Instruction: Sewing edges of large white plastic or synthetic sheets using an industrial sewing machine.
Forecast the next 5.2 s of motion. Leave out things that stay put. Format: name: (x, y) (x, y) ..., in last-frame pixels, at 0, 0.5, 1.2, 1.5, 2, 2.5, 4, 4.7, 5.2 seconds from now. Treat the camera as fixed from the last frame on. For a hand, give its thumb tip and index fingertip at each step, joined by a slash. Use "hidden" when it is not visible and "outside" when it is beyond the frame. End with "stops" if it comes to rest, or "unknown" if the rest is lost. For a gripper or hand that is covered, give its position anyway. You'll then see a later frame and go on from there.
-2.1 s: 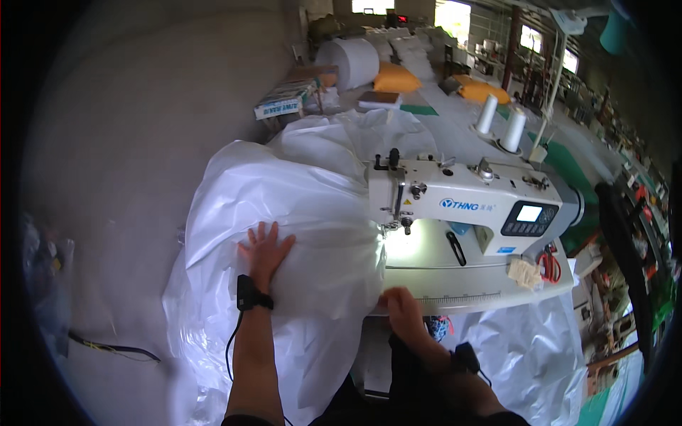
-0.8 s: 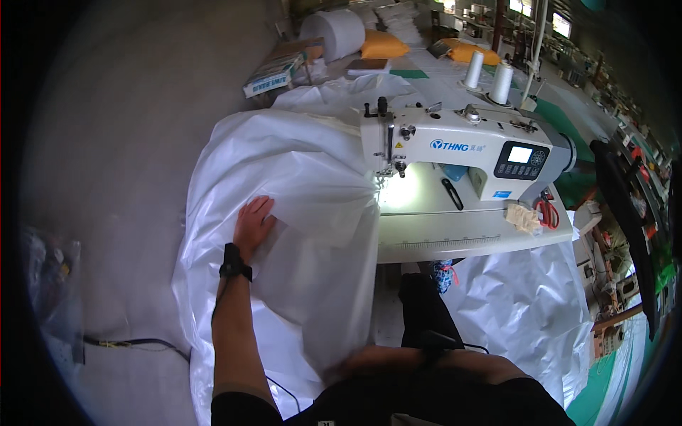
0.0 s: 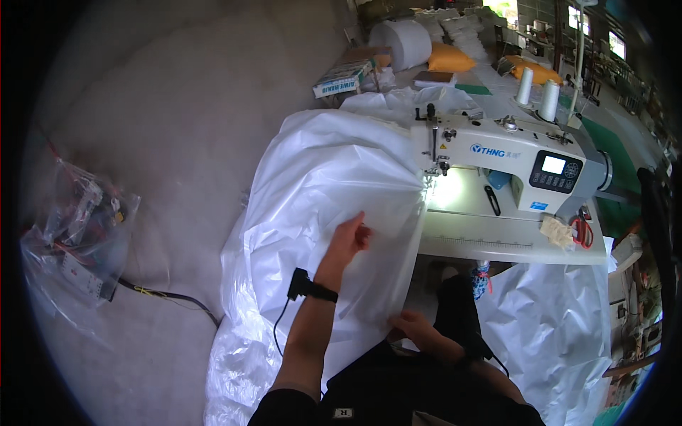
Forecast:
large white plastic sheet with translucent layer: (325, 229) (338, 223) (321, 225) (318, 231) (304, 236) (309, 262) (332, 222) (348, 228) (356, 224)
left hand: (367, 220)/(366, 227) (405, 180)/(409, 171) (362, 265)/(355, 258) (373, 281)/(369, 271) (217, 270)/(246, 233) (207, 405)/(199, 403) (309, 203)/(306, 197) (341, 221)/(334, 219) (407, 286)/(399, 287)
right hand: (391, 320)/(386, 322) (393, 320)/(386, 322) (398, 286)/(399, 299) (395, 239)/(382, 240) (389, 289)/(359, 284) (361, 331)/(353, 333) (369, 288)/(367, 296) (412, 336)/(404, 338) (419, 283)/(414, 280)

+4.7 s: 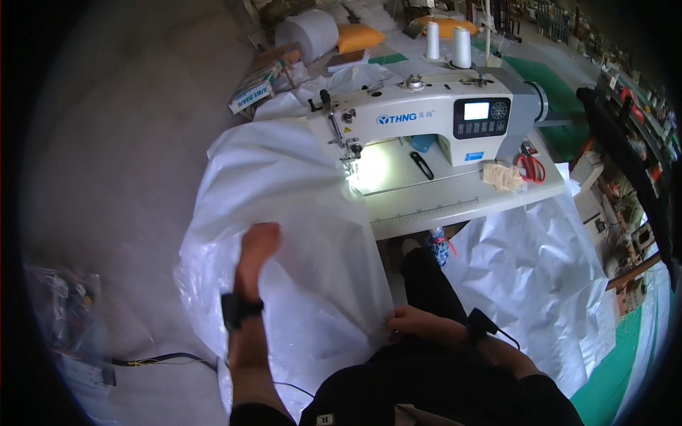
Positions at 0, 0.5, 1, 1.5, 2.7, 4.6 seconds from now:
large white plastic sheet with translucent layer: (288, 240) (292, 235) (285, 234) (285, 233) (278, 236) (290, 218)
left hand: (280, 234)/(274, 233) (362, 280)/(355, 283) (373, 302)/(368, 293) (365, 236)/(362, 238) (327, 243)/(317, 233) (260, 204)/(254, 196)
right hand: (386, 326)/(381, 329) (375, 272)/(370, 270) (376, 276)/(374, 272) (378, 281)/(378, 260) (370, 230)/(374, 210) (363, 321)/(357, 326)

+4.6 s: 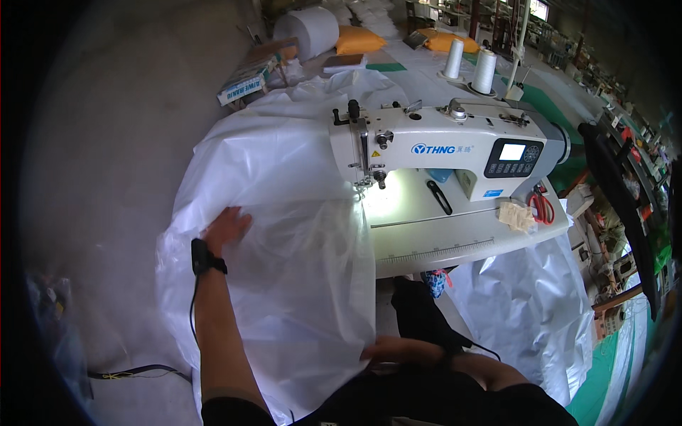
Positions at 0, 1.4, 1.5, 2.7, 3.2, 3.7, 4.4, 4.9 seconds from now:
large white plastic sheet with translucent layer: (282, 240) (270, 290) (275, 291) (272, 266) (266, 243) (265, 231) (268, 284) (267, 302)
left hand: (247, 218)/(240, 208) (383, 357)/(382, 358) (389, 360)/(387, 361) (301, 304)/(290, 294) (260, 253)/(246, 239) (258, 219)/(248, 207) (365, 366)/(363, 359) (361, 366)/(356, 359)
right hand: (362, 355)/(354, 359) (370, 310)/(364, 309) (373, 309)/(368, 307) (373, 303)/(370, 285) (370, 277)/(372, 249) (365, 243)/(361, 221) (394, 333)/(385, 333) (387, 356)/(385, 352)

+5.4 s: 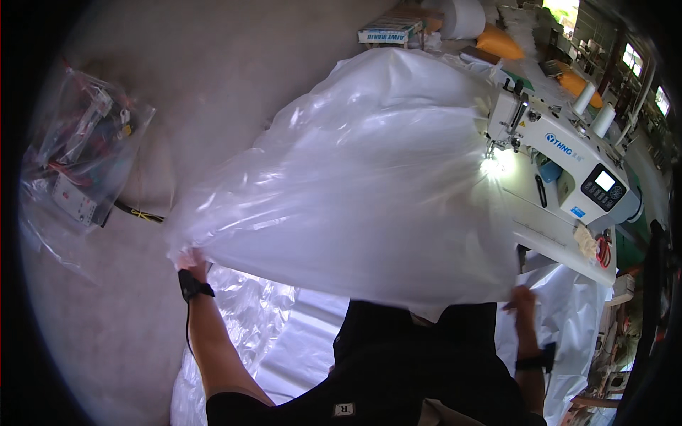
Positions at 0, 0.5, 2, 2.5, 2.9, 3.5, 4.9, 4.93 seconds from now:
large white plastic sheet with translucent layer: (362, 197) (387, 181) (446, 221) (409, 176) (394, 171) (398, 150) (406, 125) (404, 124)
left hand: (198, 255)/(196, 253) (396, 228)/(396, 208) (489, 332)/(489, 329) (341, 262)/(341, 260) (309, 232)/(308, 213) (337, 175)/(336, 150) (392, 145)/(393, 139) (411, 160)/(415, 152)
right hand: (517, 288)/(511, 298) (470, 306)/(476, 299) (500, 303)/(491, 293) (466, 317)/(478, 303) (443, 298)/(452, 272) (463, 253)/(474, 225) (497, 195)/(486, 184) (496, 194)/(484, 183)

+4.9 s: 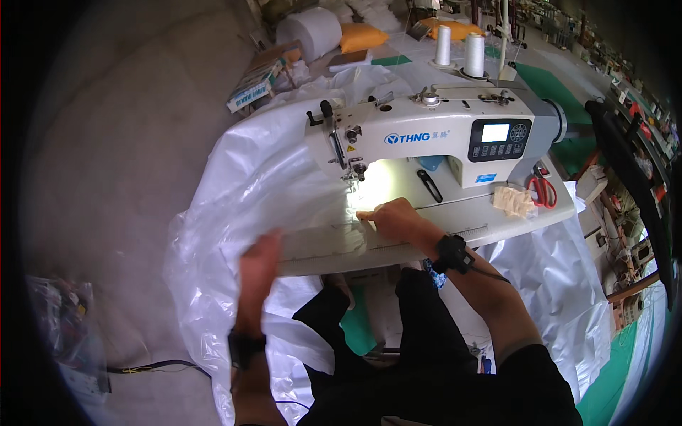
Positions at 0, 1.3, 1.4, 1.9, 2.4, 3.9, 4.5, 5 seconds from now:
large white plastic sheet with translucent layer: (250, 218) (254, 215) (257, 214) (257, 209) (255, 219) (264, 204) (266, 237) (276, 273)
left hand: (274, 246)/(275, 237) (343, 210)/(340, 203) (339, 206)/(335, 200) (349, 210)/(347, 210) (347, 223)/(353, 212) (328, 205)/(329, 195) (354, 285)/(350, 283) (291, 222)/(279, 208)
right hand: (381, 220)/(364, 216) (354, 211)/(359, 212) (355, 209)/(362, 211) (360, 211)/(362, 212) (358, 202)/(367, 206) (371, 210)/(371, 209) (316, 334)/(308, 328) (417, 349)/(407, 349)

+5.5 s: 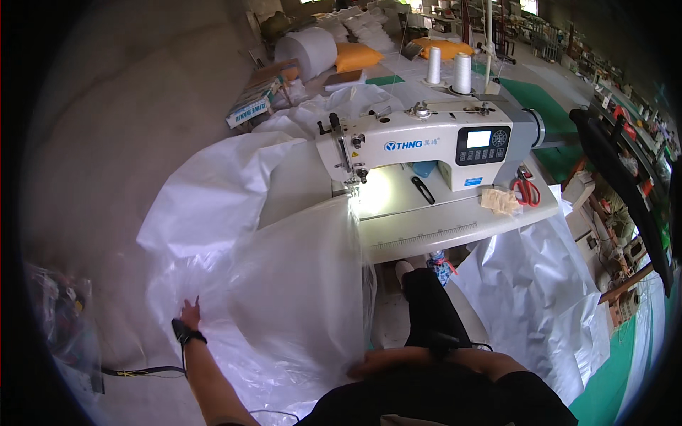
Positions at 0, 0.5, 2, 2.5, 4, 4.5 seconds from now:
large white plastic sheet with translucent layer: (272, 272) (269, 281) (272, 282) (269, 270) (266, 238) (262, 266)
left hand: (198, 303)/(192, 298) (312, 286)/(310, 277) (346, 306)/(343, 298) (297, 261)/(288, 246) (268, 252)/(255, 240) (264, 250)/(254, 235)
right hand: (354, 366)/(353, 370) (363, 302)/(368, 303) (373, 293)/(377, 266) (369, 263)/(370, 239) (342, 332)/(338, 323) (347, 366)/(350, 359)

